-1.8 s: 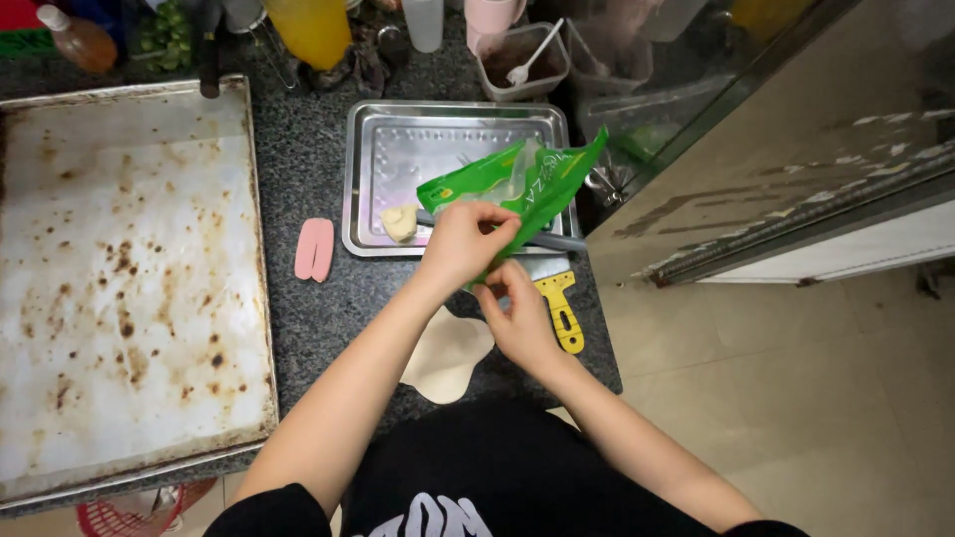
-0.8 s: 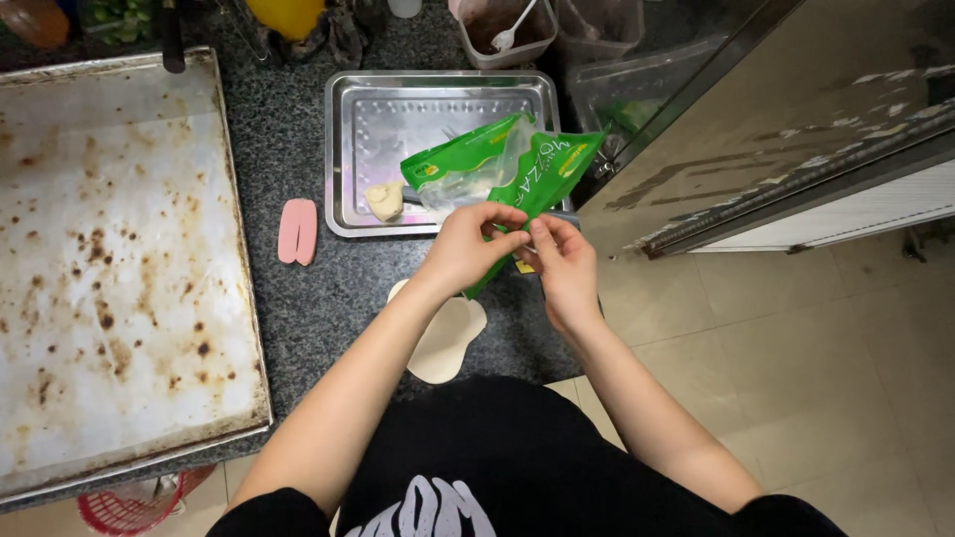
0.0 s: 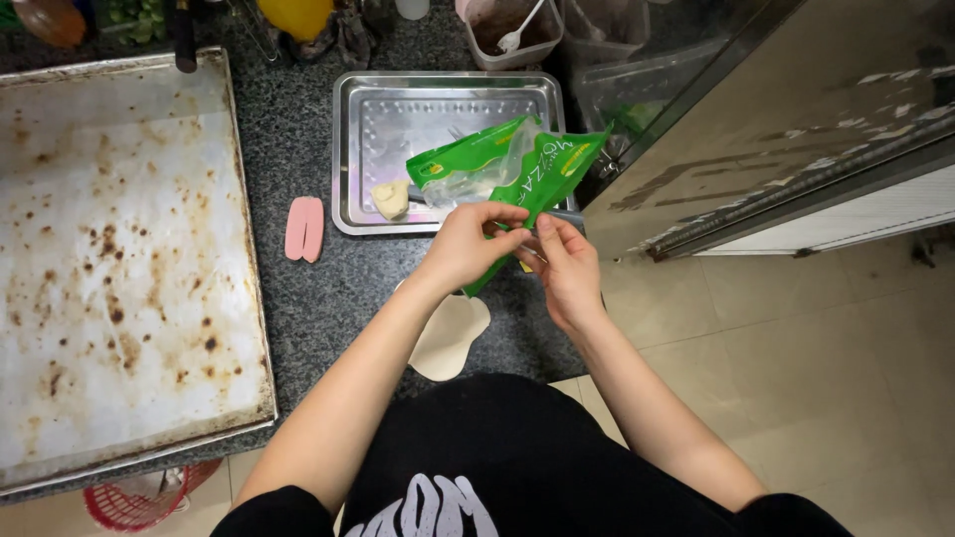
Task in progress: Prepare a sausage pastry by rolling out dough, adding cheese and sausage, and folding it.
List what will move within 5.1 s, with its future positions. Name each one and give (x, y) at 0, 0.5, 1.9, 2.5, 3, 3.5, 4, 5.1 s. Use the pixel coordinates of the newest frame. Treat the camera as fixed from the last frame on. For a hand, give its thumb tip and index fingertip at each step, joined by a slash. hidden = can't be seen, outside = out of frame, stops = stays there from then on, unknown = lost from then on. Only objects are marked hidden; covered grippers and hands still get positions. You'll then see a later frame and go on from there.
left hand: (522, 240)/(526, 218) (519, 238)/(526, 218) (524, 227)/(530, 215) (537, 220)/(530, 211) (526, 216)/(525, 208) (524, 215)/(522, 209) (519, 217)/(520, 213) (509, 220)/(516, 208)
right hand: (545, 220)/(532, 221) (544, 221)/(532, 221) (545, 222)/(536, 221) (525, 239)/(533, 222) (523, 241)/(530, 225) (523, 239)/(528, 225) (525, 239)/(525, 227) (542, 212)/(550, 203)

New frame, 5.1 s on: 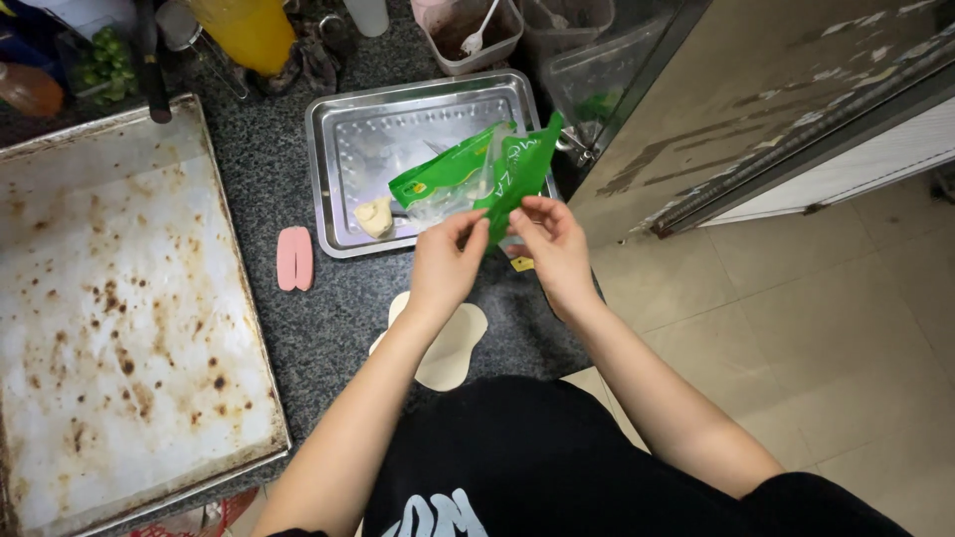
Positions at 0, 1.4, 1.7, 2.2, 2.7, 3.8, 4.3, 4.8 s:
left hand: (482, 227)/(489, 214) (500, 243)/(506, 231) (501, 239)/(504, 222) (505, 241)/(501, 219) (494, 248)/(495, 236) (485, 234)/(494, 230) stops
right hand: (514, 215)/(523, 203) (512, 219)/(518, 216) (512, 218)/(515, 216) (513, 219)/(511, 220) (523, 205)/(539, 192) (504, 241)/(520, 191) stops

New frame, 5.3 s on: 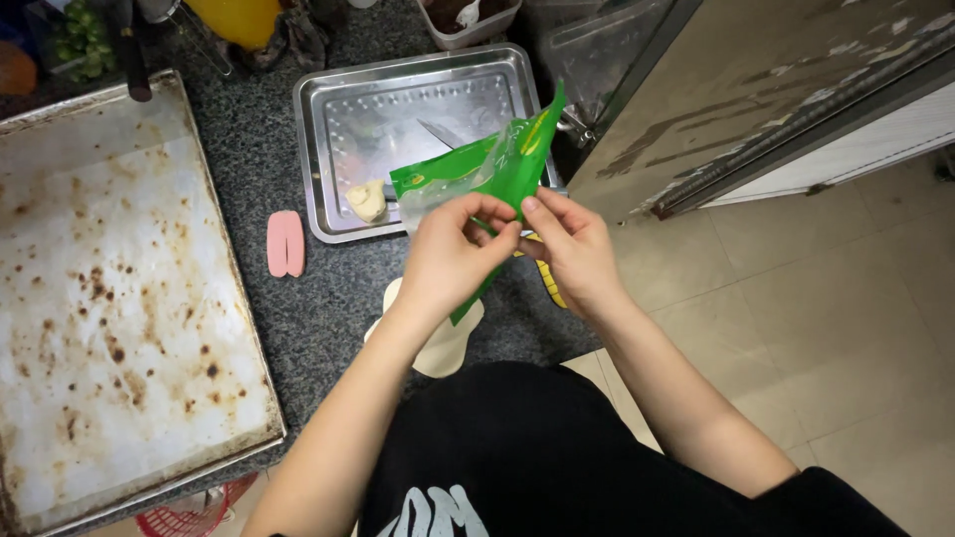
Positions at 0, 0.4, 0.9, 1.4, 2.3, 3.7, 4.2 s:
green mozzarella bag: (480, 178) (479, 174) (480, 172) (479, 179) (477, 147) (521, 257) (534, 247)
left hand: (519, 234)/(511, 221) (520, 223)/(507, 202) (509, 226)/(509, 184) (483, 224)/(511, 200) (413, 123)/(398, 123) (541, 253)/(530, 233) (547, 255)/(540, 236)
right hand: (526, 200)/(518, 180) (531, 196)/(518, 178) (538, 195)/(523, 181) (568, 150)/(569, 137) (536, 114)/(531, 106) (561, 257)/(552, 249) (564, 258)/(557, 259)

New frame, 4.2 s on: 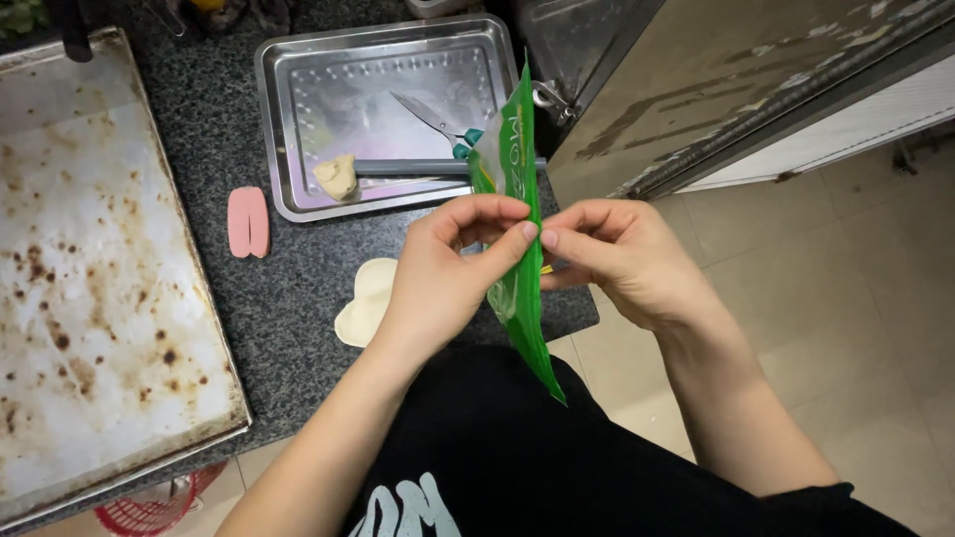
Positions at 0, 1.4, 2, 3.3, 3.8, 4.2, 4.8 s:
green mozzarella bag: (516, 224) (511, 212) (517, 218) (490, 218) (482, 206) (440, 218) (449, 210)
left hand: (530, 231)/(524, 212) (523, 221)/(514, 202) (532, 229)/(527, 208) (501, 251)/(496, 282) (508, 254)/(514, 284) (496, 240)/(508, 269) (501, 245)/(498, 274)
right hand: (547, 235)/(540, 236) (539, 246)/(528, 228) (538, 245)/(534, 237) (511, 269)/(517, 259) (521, 262)/(529, 260) (518, 237)/(521, 235) (511, 247)/(522, 258)

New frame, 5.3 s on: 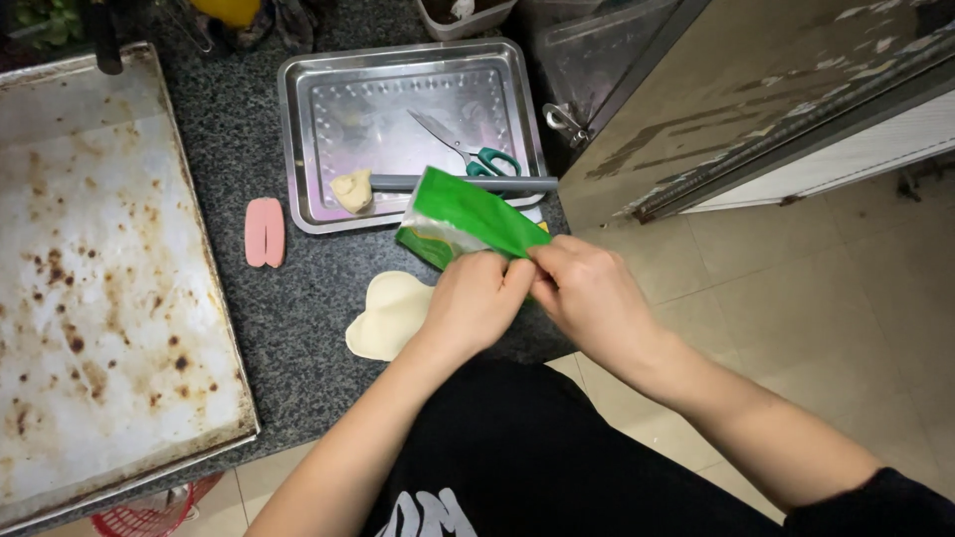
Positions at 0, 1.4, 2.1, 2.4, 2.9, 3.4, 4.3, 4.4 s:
green mozzarella bag: (470, 228) (465, 237) (500, 92) (425, 196) (402, 199) stops
left hand: (523, 261)/(503, 303) (505, 270)/(493, 312) (424, 224)/(423, 259) (401, 263)/(415, 285) (435, 227)/(442, 223) (414, 162)/(410, 162) (419, 178)/(409, 179) (416, 176)/(406, 177)
right hand: (532, 272)/(540, 282) (517, 269)/(515, 272) outside (465, 144)/(468, 147) (422, 161)/(426, 160) (397, 250)/(408, 253) (460, 147)/(457, 173) (453, 162)/(455, 166)

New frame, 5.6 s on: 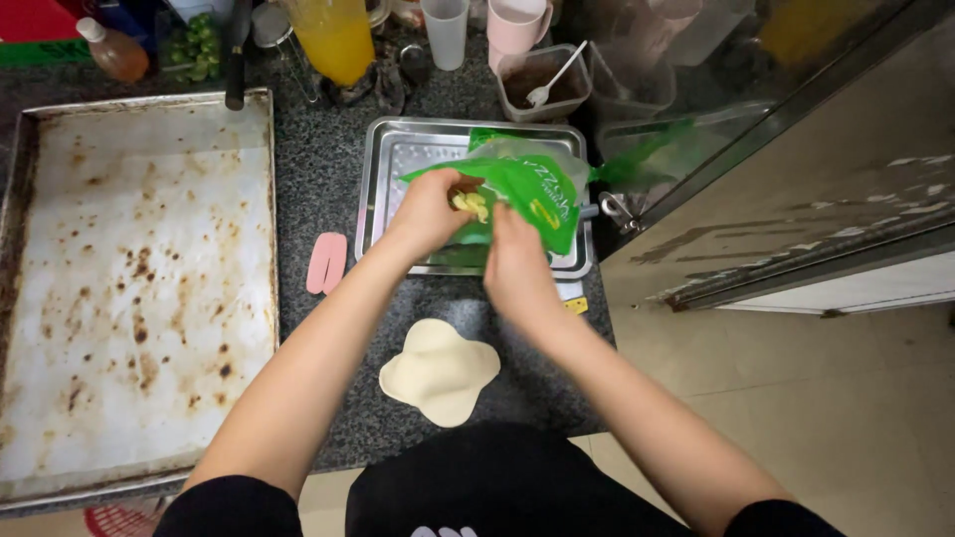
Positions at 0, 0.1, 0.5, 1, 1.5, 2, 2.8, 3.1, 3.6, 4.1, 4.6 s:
green mozzarella bag: (515, 191) (493, 233) stops
small clump of mozzarella cheese: (472, 204) (477, 204) (498, 175) (515, 172) (513, 197) (423, 358) (436, 367) (435, 370) (436, 367) hidden hidden
left hand: (476, 222)/(475, 193) (480, 219)/(483, 188) (502, 195)/(498, 166) (509, 182)/(501, 180) (499, 197)/(501, 195) (421, 367)/(416, 354) (433, 375)/(431, 366) (431, 377)/(430, 370) (421, 379)/(426, 363) (439, 375)/(442, 371) (438, 403)/(440, 355)
right hand: (501, 243)/(494, 203) (500, 223)/(512, 194) (503, 182)/(509, 168) (526, 173)/(535, 169) (516, 193)/(517, 186) (426, 358)/(418, 348) (437, 377)/(436, 366) (441, 377)/(444, 369) (461, 361)/(449, 342) (454, 362)/(442, 345) (457, 362)/(459, 346)

